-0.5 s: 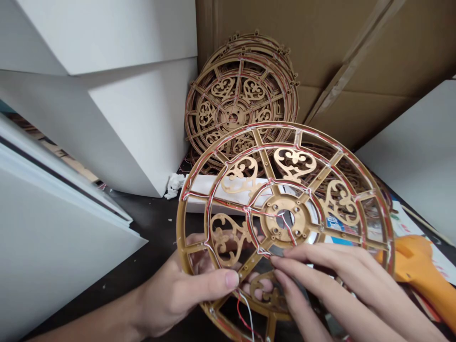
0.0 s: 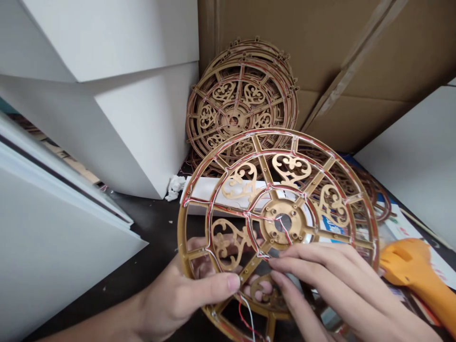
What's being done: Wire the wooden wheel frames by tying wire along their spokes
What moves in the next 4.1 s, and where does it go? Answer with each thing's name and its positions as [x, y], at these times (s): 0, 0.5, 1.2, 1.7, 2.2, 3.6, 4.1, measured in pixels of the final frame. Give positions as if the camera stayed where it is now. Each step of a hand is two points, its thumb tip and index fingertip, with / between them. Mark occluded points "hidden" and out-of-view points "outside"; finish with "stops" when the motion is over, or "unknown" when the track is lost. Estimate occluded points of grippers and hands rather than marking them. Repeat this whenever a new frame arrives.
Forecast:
gold wheel frame with red and white wires: [283, 223] [281, 220] [281, 220] [277, 222] [291, 230] [284, 242] [290, 245]
left hand: [248, 284]/[265, 257] [247, 279]/[263, 249] [244, 280]/[262, 252] [239, 280]/[250, 228] [250, 294]/[274, 269] [255, 315]/[278, 295] [250, 311]/[278, 294]
right hand: [288, 289]/[269, 265] [277, 280]/[269, 259] [289, 285]/[271, 267] unknown

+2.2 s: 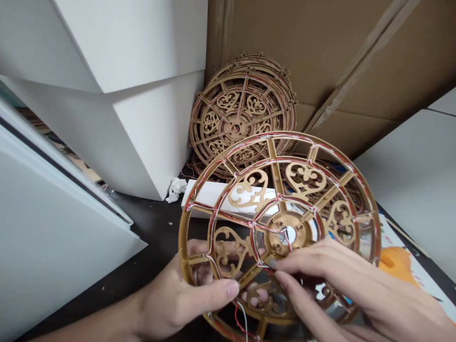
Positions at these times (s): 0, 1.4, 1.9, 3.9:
gold wheel frame with red and white wires: [287, 235] [281, 245] [286, 249] [289, 255]
left hand: [250, 292]/[272, 269] [253, 310]/[274, 293] [249, 307]/[275, 293] [249, 309]/[274, 310]

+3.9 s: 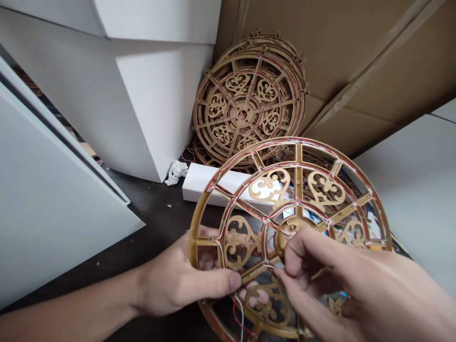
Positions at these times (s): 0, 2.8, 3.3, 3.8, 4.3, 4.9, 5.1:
gold wheel frame with red and white wires: [298, 237] [299, 226] [300, 227] [291, 227] [286, 228] stops
left hand: [257, 286]/[283, 287] [237, 270]/[260, 256] [241, 266]/[263, 265] [248, 269]/[262, 252] [246, 270]/[268, 251] [247, 278]/[271, 259] [248, 279]/[270, 263]

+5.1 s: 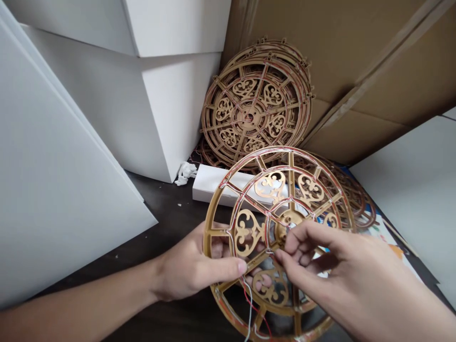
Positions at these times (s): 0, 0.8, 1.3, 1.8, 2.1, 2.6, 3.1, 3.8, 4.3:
gold wheel frame with red and white wires: [291, 229] [290, 232] [286, 233] [278, 235] [279, 234] [288, 228] [295, 236] [294, 222] [292, 226]
left hand: [258, 271]/[278, 257] [257, 279]/[266, 262] [256, 265]/[262, 259] [254, 277]/[258, 263] [253, 270]/[258, 254] [249, 258]/[258, 241] [250, 260]/[258, 249] [265, 230]/[232, 165] [253, 227]/[222, 155]
right hand: [285, 252]/[292, 267] [280, 250]/[289, 267] [281, 250]/[287, 268] [280, 254]/[284, 266] [278, 254]/[281, 260] [281, 242]/[289, 255] [370, 206]/[350, 196] [360, 198]/[341, 198] [396, 210]/[352, 198]

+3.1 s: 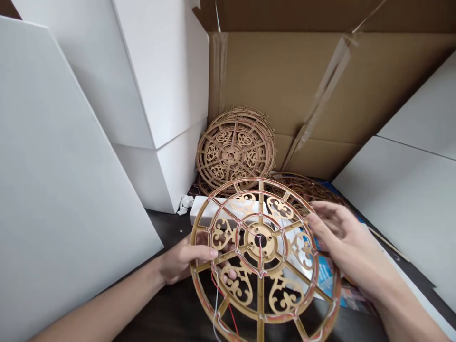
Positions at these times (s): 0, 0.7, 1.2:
gold wheel frame with red and white wires: [260, 241] [261, 232] [255, 233]
left hand: [223, 257]/[232, 253] [234, 237]/[213, 195] [229, 237]/[206, 189]

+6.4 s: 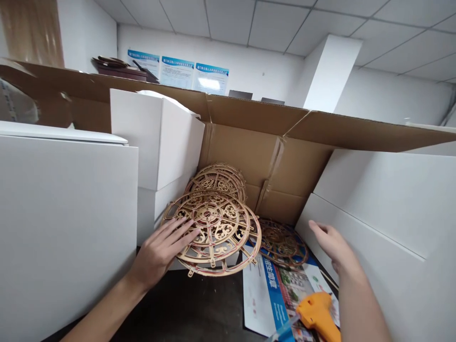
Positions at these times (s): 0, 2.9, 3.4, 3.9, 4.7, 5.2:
gold wheel frame with red and white wires: hidden [267, 217] [266, 218] [257, 214] [265, 197] [257, 200]
gold wheel frame with rim tabs: [210, 219] [204, 237] [204, 243] [209, 254] [197, 257] [197, 257]
left hand: [182, 243]/[200, 230] [167, 250]/[196, 233] [166, 254]/[197, 236] [171, 260]/[190, 242] [248, 265]/[239, 261] [244, 258]/[224, 268]
right hand: [307, 220]/[308, 222] [328, 200]/[320, 204] [327, 198]/[317, 203] [318, 195]/[308, 199] [368, 205]/[354, 204] [383, 206]/[364, 205]

